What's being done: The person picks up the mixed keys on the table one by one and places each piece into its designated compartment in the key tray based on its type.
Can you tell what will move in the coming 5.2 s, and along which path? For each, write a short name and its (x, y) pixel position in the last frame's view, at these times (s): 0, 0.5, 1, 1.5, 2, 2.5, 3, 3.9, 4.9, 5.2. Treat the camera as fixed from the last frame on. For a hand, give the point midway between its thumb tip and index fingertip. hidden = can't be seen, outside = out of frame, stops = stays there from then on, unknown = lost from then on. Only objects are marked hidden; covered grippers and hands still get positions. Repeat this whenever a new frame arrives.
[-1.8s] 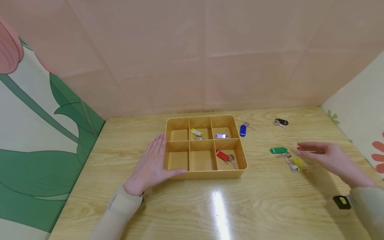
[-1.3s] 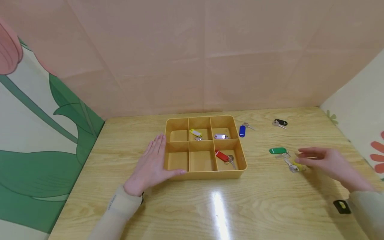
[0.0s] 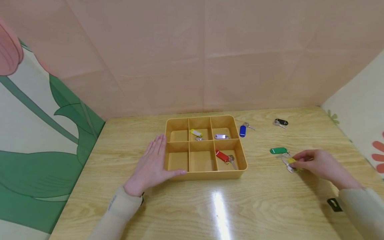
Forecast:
key with yellow tag: (290, 163) (288, 165) (286, 164) (286, 159) (290, 153) (292, 146) (291, 141) (286, 133) (281, 128) (280, 125)
right hand: (299, 162) (293, 162) (293, 161) (295, 153) (300, 146) (303, 140) (303, 135) (299, 127) (293, 123) (292, 120)

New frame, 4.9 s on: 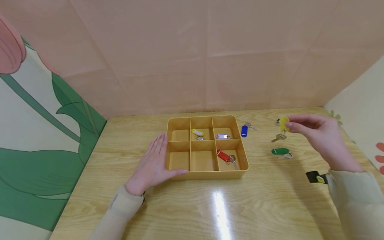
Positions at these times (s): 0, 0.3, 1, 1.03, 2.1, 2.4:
key with yellow tag: (283, 128) (282, 125) (279, 123) (279, 123) (268, 118) (264, 115)
right hand: (295, 123) (295, 121) (290, 117) (290, 117) (282, 112) (275, 108)

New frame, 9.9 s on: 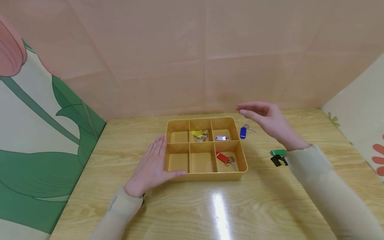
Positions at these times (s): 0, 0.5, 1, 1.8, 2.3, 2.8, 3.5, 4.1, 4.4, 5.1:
right hand: (247, 109) (257, 107) (268, 108) (280, 115) (285, 119) (286, 124) (283, 133) (282, 144) (283, 146) (282, 152)

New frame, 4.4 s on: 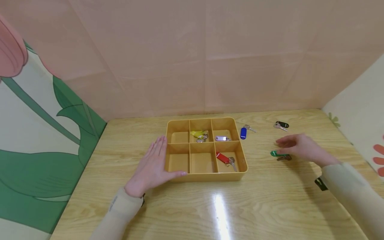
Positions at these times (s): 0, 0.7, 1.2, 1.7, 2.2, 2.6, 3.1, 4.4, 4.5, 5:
key with green tag: (280, 155) (279, 155) (279, 155) (281, 155) (282, 153) (281, 151) (280, 147) (276, 141) (275, 140) (274, 138)
right hand: (283, 147) (282, 152) (283, 153) (286, 151) (287, 149) (287, 146) (286, 143) (285, 136) (285, 135) (283, 133)

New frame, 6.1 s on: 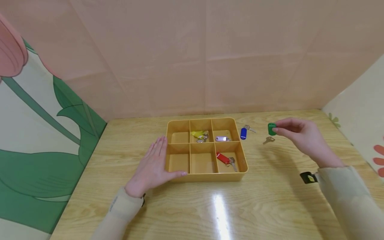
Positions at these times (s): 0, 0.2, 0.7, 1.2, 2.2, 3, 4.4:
key with green tag: (271, 132) (271, 131) (270, 130) (268, 127) (262, 123) (256, 123) (244, 125)
right hand: (282, 128) (282, 127) (280, 125) (280, 122) (274, 118) (269, 117) (256, 121)

